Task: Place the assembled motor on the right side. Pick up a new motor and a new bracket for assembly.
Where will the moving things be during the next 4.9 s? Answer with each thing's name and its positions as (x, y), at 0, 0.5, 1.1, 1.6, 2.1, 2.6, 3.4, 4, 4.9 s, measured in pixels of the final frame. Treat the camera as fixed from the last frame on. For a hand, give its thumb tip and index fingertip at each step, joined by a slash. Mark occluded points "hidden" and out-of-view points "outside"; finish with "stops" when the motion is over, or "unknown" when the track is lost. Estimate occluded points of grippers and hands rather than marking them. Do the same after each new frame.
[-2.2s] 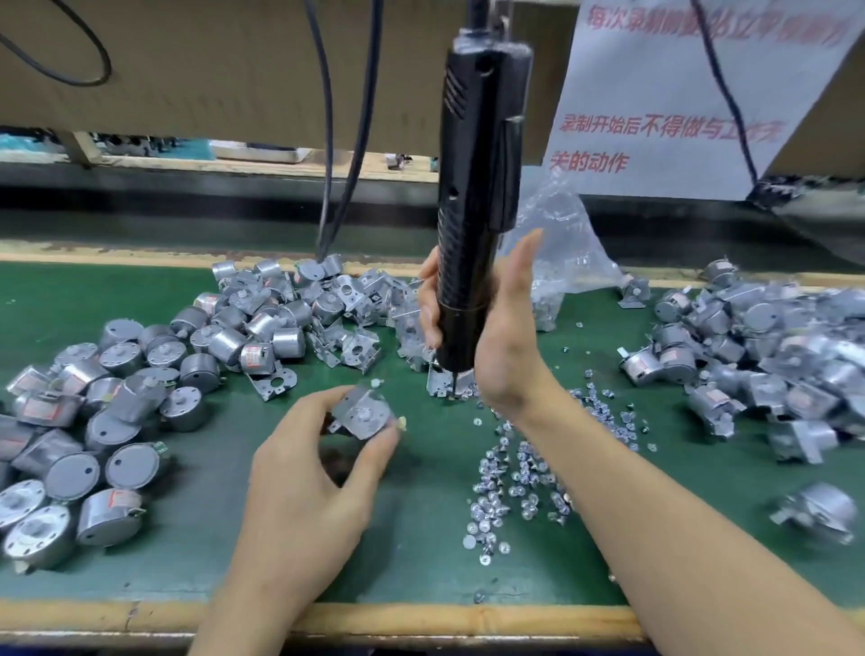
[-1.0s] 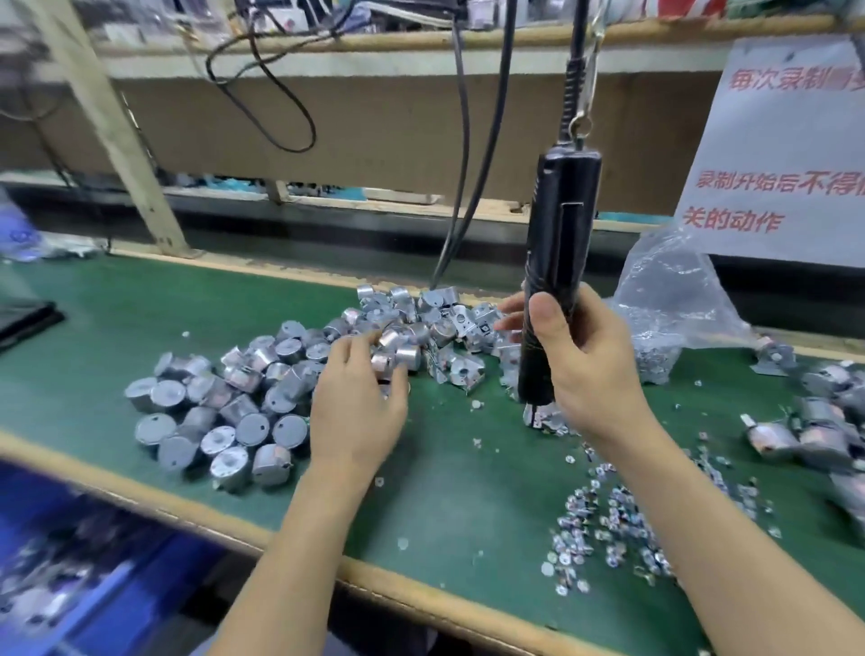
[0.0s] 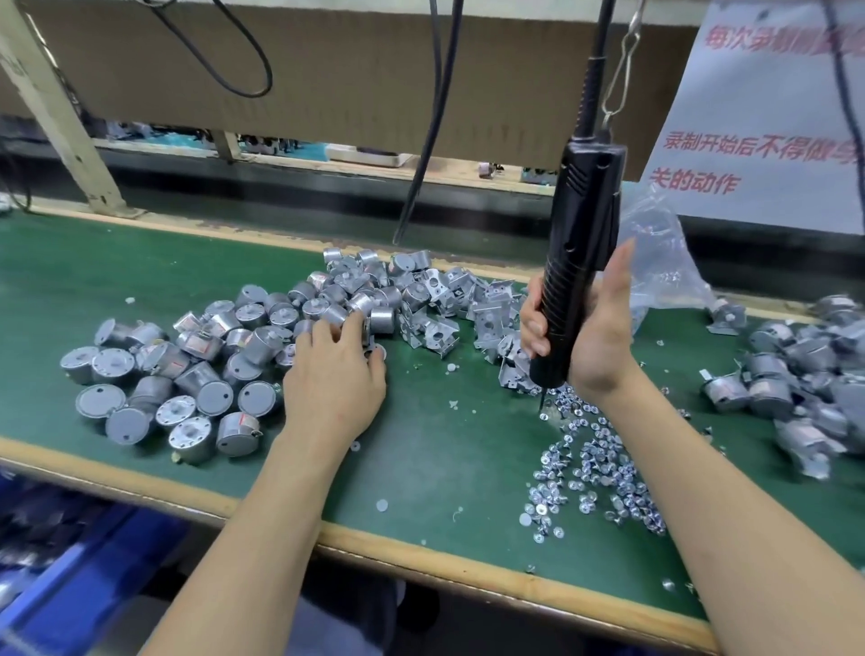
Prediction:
black electric screwdriver: (577, 260) (582, 254) (581, 255) (571, 259) (581, 253) (565, 262) (572, 258) (563, 253) (557, 228)
round silver motor: hidden (354, 335) (436, 368) (449, 396) (446, 401) (446, 404) (446, 404) (449, 407) (449, 410)
metal mounting bracket: hidden hidden hidden (363, 363) (363, 363) (363, 363) (363, 363) (390, 365) (436, 370)
left hand: (375, 344)/(359, 311) (360, 332)/(353, 321) (430, 375)/(428, 360) (456, 418)/(444, 393) (461, 415)/(449, 375) (466, 417)/(445, 391) (465, 419)/(445, 392) (465, 406)/(436, 382) (416, 372)/(426, 361)
right hand: (626, 236)/(532, 305) (632, 236)/(534, 305) (631, 242)/(530, 305) (623, 242)/(529, 314) (629, 243)/(530, 309) (617, 252)/(519, 317) (616, 248)/(519, 311) (605, 246)/(508, 304) (591, 235)/(494, 281)

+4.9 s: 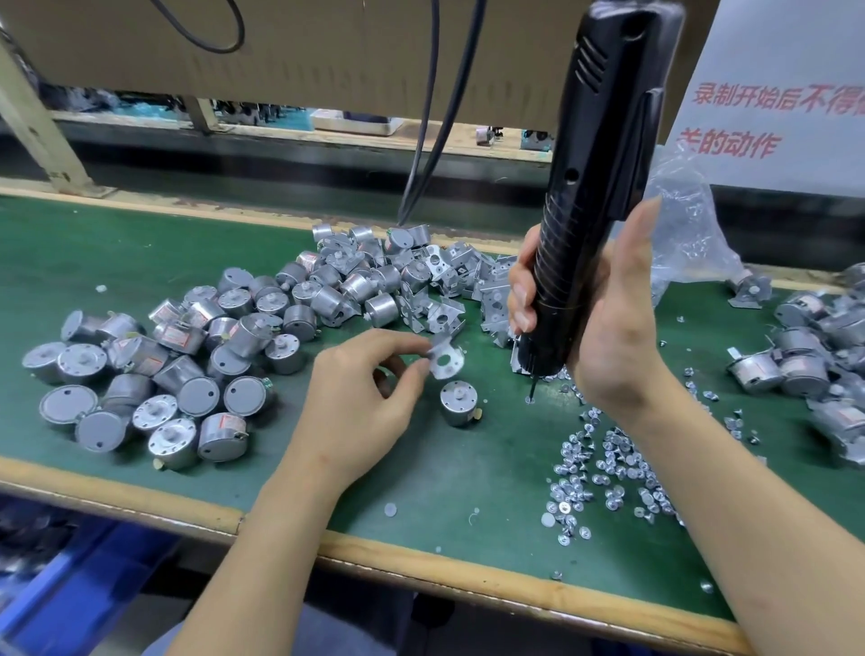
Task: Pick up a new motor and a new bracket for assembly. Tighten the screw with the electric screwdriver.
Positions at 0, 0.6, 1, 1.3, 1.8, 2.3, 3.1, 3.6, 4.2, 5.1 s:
black electric screwdriver: (595, 189) (561, 184) (533, 190) (523, 197) (518, 204) (513, 210) (582, 169) (624, 202) (625, 211) (591, 176)
round silver motor: (459, 402) (461, 403) (461, 401) (461, 402) (461, 402) (461, 404) (457, 404) (464, 421) stops
metal mounting bracket: (445, 358) (456, 388) (456, 389) (456, 391) (456, 392) (456, 395) (453, 394) (461, 409) stops
left hand: (421, 361)/(432, 348) (462, 416)/(454, 370) (467, 414)/(461, 368) (470, 413)/(462, 372) (470, 413)/(464, 373) (474, 415)/(453, 374) (474, 422)/(454, 382) (477, 441)/(472, 398) (472, 442)/(469, 397) (480, 448)/(478, 400)
right hand: (642, 195)/(513, 257) (608, 198)/(480, 248) (565, 208)/(459, 260) (551, 221)/(450, 272) (548, 232)/(450, 276) (527, 229)/(442, 293) (642, 196)/(492, 252) (685, 194)/(562, 275) (681, 198)/(568, 280) (648, 177)/(515, 251)

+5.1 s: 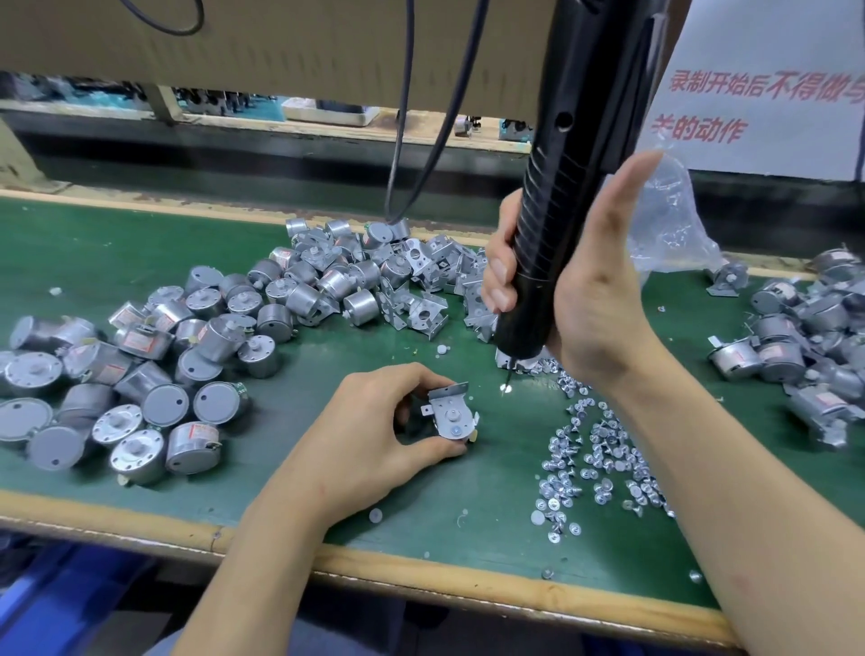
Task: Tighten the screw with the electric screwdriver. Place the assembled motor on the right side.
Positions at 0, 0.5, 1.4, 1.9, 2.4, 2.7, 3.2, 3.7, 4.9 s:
black electric screwdriver: (577, 162) (509, 176) (487, 188) (493, 184) (595, 173) (563, 191) (553, 192) (553, 189) (509, 212)
round silver motor: (454, 421) (455, 422) (456, 423) (462, 424) (510, 340) (851, 346) hidden hidden hidden
metal mounting bracket: (450, 410) (451, 413) (452, 414) (458, 414) (504, 327) (844, 335) hidden hidden hidden
bunch of silver motors: (122, 390) (122, 390) (122, 390) (122, 390) (122, 390) (122, 390) (122, 390) (100, 369) (165, 371)
left hand: (466, 448)/(463, 398) (470, 449)/(457, 398) (467, 451)/(453, 394) (476, 448)/(463, 397) (558, 361)/(529, 308) outside (696, 316)/(716, 327) (268, 381)/(158, 336) (39, 319)/outside
right hand: (636, 162)/(498, 243) (554, 195)/(439, 261) (522, 186)/(429, 273) (518, 204)/(438, 282) (653, 181)/(533, 256) (616, 187)/(515, 269) (566, 250)/(498, 301) (577, 191)/(487, 238) (527, 233)/(441, 245)

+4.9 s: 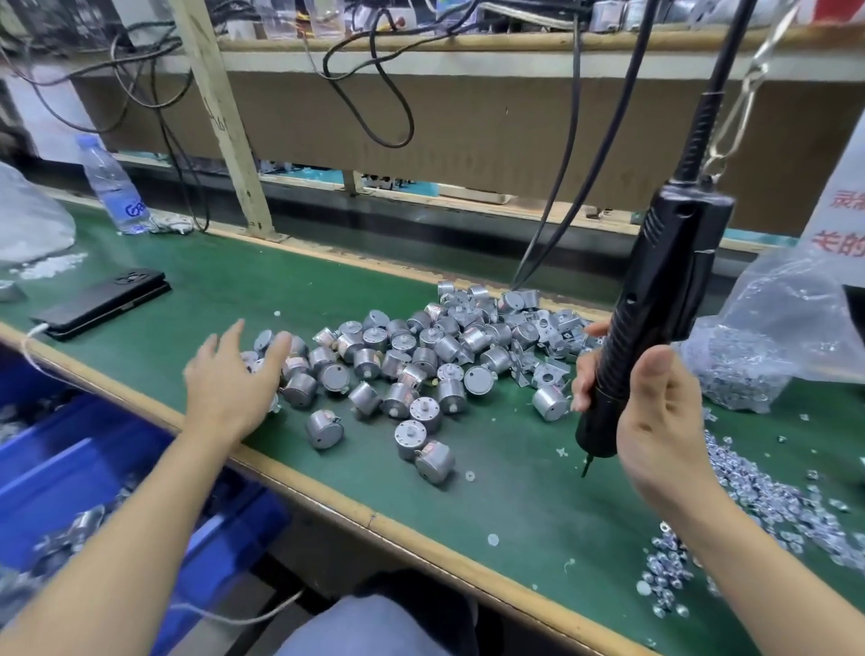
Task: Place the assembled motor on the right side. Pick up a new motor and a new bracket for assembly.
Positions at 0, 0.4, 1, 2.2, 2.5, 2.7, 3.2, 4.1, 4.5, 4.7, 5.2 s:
black electric screwdriver: (653, 318) (626, 319) (693, 259) (787, 286) (786, 287) (748, 301) (753, 292) (754, 341) (754, 346) (752, 351) (766, 319)
round silver motor: (435, 461) (435, 461) (435, 461) (435, 461) (435, 461) (435, 461) (435, 461) (607, 461) (595, 453) stops
bunch of silver motors: (345, 385) (368, 375) (409, 388) stops
left hand: (289, 336)/(247, 327) (365, 361)/(340, 358) (476, 418)/(450, 414) (767, 586)/(696, 554) outside/(764, 631) outside/(751, 520) (783, 589)/(659, 452) (631, 510)/(634, 500) (617, 490)/(607, 467) (609, 488)/(598, 448) (592, 476)/(587, 434)
right hand: (669, 340)/(587, 330) (635, 343)/(563, 341) (657, 280)/(645, 270) (776, 169)/(752, 224) (769, 180)/(755, 232) (731, 202)/(721, 251) (747, 191)/(732, 244) (779, 251)/(719, 298) (783, 263)/(719, 306) (775, 268)/(715, 313) (749, 239)/(735, 279)

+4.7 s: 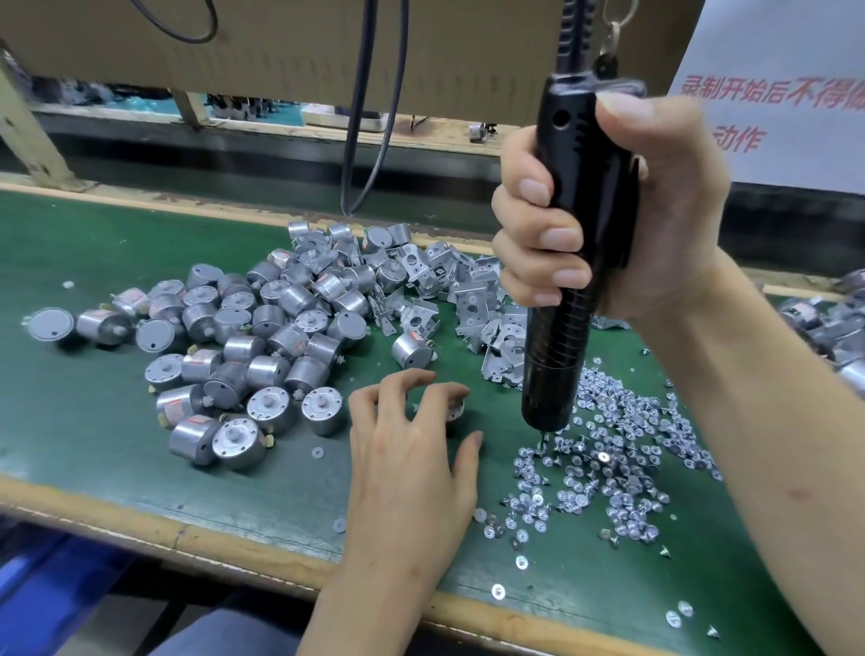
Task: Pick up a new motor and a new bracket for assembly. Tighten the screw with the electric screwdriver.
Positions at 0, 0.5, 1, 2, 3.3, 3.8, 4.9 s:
black electric screwdriver: (574, 250) (598, 208) (569, 221) (593, 185) (546, 208) (531, 226) (541, 194)
round silver motor: (450, 407) (448, 408) (448, 407) (459, 414) (459, 414) (449, 423) (459, 432)
metal mounting bracket: hidden hidden hidden hidden (418, 389) hidden (419, 407)
left hand: (476, 435)/(461, 394) (458, 426)/(449, 380) (458, 423)/(449, 378) (516, 390)/(469, 374) (390, 375)/(405, 355) (467, 433)/(449, 387) (413, 438)/(419, 385)
right hand: (587, 115)/(535, 204) (570, 94)/(559, 155) (562, 102)/(527, 172) (585, 51)/(542, 127) (509, 82)/(496, 157) (500, 111)/(478, 182) (524, 41)/(485, 123)

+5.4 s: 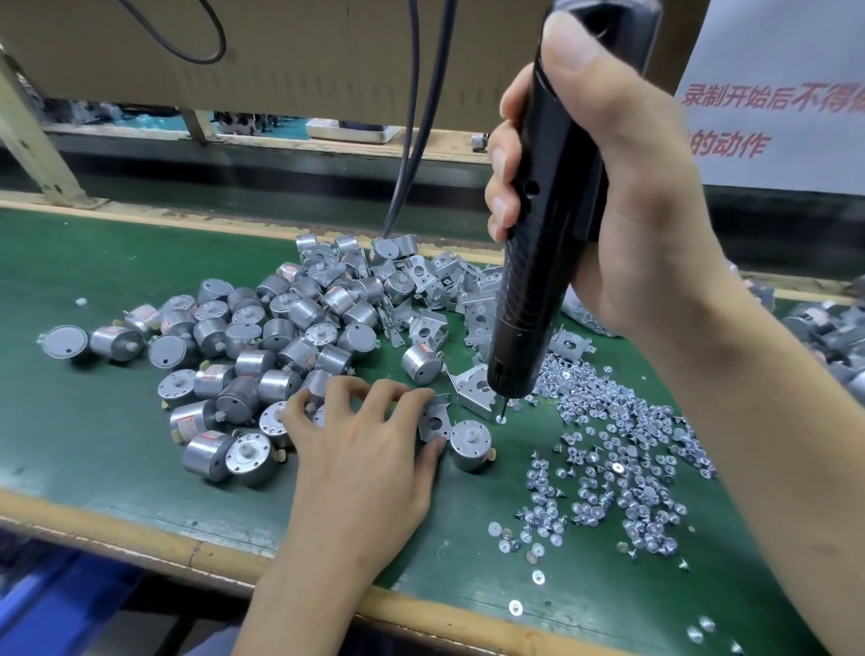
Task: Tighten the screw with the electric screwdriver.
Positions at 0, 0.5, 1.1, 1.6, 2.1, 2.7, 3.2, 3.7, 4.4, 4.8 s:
black electric screwdriver: (557, 203) hidden hidden hidden hidden hidden (545, 237) (581, 195) (547, 230) (543, 235)
metal mounting bracket: (434, 421) hidden hidden hidden hidden hidden (467, 436) stops

